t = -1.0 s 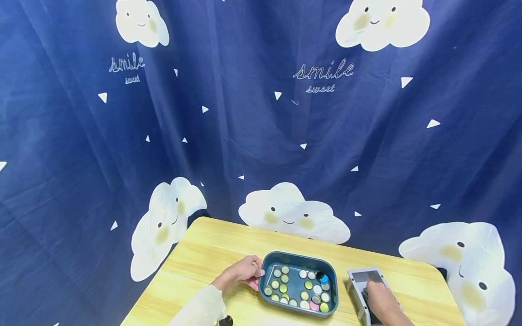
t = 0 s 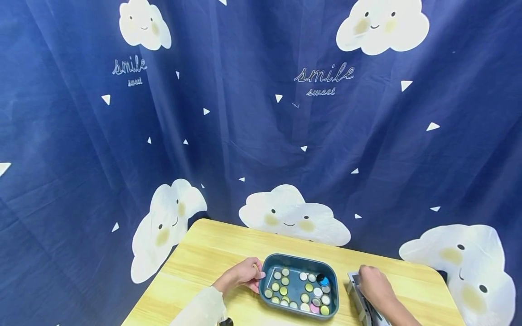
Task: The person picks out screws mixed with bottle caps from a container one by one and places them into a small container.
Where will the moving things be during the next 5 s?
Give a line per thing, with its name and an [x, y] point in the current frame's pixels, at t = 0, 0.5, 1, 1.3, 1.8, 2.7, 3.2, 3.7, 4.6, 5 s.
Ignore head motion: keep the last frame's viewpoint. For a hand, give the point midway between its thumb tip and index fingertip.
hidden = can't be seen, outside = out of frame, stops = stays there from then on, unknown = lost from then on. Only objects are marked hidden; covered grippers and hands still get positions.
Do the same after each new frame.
right hand: [362, 282] [348, 272] [325, 266] [314, 266] [301, 268] [276, 274] [272, 277] stops

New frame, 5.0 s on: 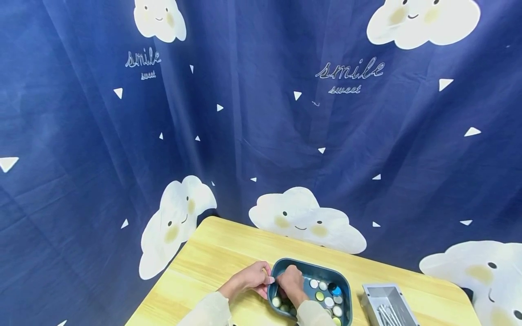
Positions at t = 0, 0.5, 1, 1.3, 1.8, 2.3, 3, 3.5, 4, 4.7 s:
long silver screw: [277, 287] [278, 287] [281, 283] [285, 280] [291, 281] [300, 282] [312, 280] [328, 282] [346, 285] [374, 293]
right hand: [280, 282] [278, 281] [281, 279] [286, 279] [288, 282] [297, 283] [310, 280] [329, 285] [348, 287] [367, 294]

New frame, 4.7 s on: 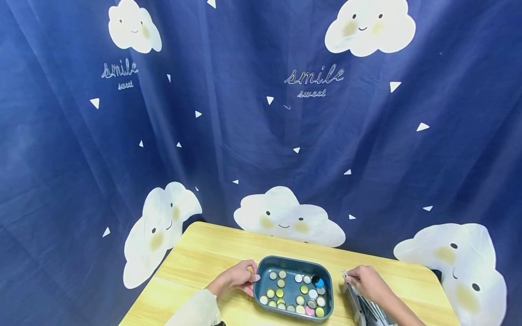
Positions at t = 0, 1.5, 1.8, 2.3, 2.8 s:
right hand: [345, 282] [366, 301] [367, 300] [367, 303] [368, 310]

